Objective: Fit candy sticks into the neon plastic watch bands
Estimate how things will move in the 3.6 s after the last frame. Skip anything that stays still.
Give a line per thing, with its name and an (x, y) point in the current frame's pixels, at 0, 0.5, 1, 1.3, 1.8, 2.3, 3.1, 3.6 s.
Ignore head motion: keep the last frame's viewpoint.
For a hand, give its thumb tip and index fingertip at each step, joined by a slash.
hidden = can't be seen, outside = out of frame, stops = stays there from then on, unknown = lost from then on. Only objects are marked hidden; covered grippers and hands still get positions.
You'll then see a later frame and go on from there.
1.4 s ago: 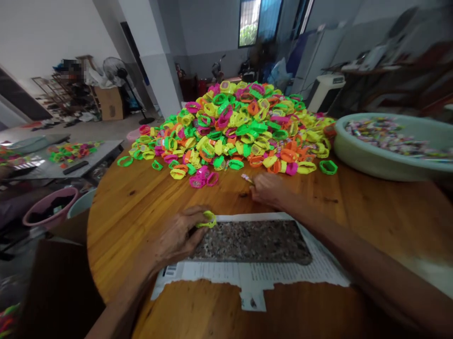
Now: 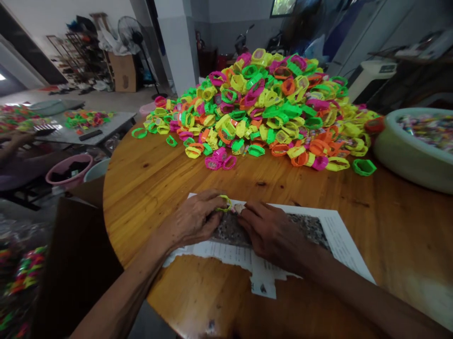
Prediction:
yellow watch band: (224, 202) (225, 202) (219, 202) (141, 202) hidden hidden hidden hidden
wrapped candy stick: (236, 208) (235, 210) (227, 205) (164, 201) hidden hidden hidden hidden
yellow watch band: (193, 152) (193, 152) (193, 152) (193, 152) (193, 152) (190, 163) (183, 193) (180, 188)
left hand: (218, 213)/(231, 210) (217, 214)/(232, 208) (210, 212)/(222, 209) (142, 212)/(150, 206) (140, 189)/(142, 178) unknown
right hand: (247, 221)/(242, 224) (248, 226)/(242, 228) (235, 229)/(235, 229) (225, 174)/(224, 165) (225, 165)/(223, 157) (264, 162)/(263, 159) (257, 162)/(253, 158) (255, 157)/(257, 163)

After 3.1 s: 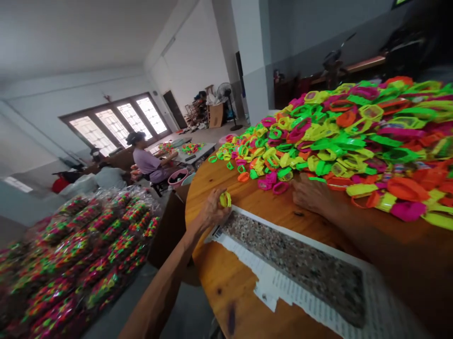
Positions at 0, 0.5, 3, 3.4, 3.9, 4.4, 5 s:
yellow watch band: (225, 200) (224, 196) (235, 208) (243, 210) (244, 209) (244, 209) (241, 208)
left hand: (227, 209)/(227, 191) (228, 203)/(227, 190) (239, 220)/(247, 220) (239, 220)/(248, 217) (241, 220)/(251, 217) (240, 220)/(251, 215) (240, 218)/(246, 216)
right hand: (295, 190)/(295, 186) (297, 185)/(300, 191) (258, 234)/(256, 231) (253, 226)/(254, 229) (254, 226)/(253, 228) (254, 238)/(251, 233) (246, 237)/(248, 229)

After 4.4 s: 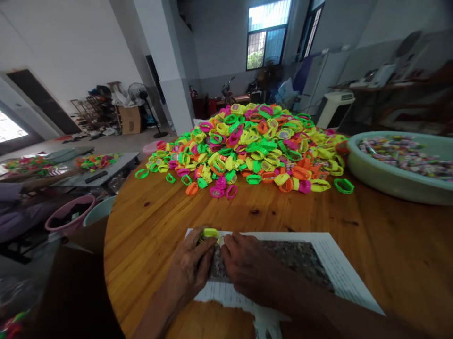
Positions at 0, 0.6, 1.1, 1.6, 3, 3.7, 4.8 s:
yellow watch band: (210, 234) (204, 233) outside hidden hidden hidden hidden
wrapped candy stick: (220, 241) (214, 240) (45, 306) hidden hidden hidden hidden
left hand: (209, 251)/(221, 238) (207, 248)/(213, 240) outside/(17, 330) (122, 248)/(119, 239) (192, 189)/(191, 190) (192, 191)/(192, 192) (198, 196)/(196, 197)
right hand: (231, 266)/(227, 261) (222, 270)/(221, 258) (255, 243)/(253, 236) (257, 243)/(256, 241) (261, 243)/(258, 244) (246, 194)/(245, 191) (246, 192)/(247, 188)

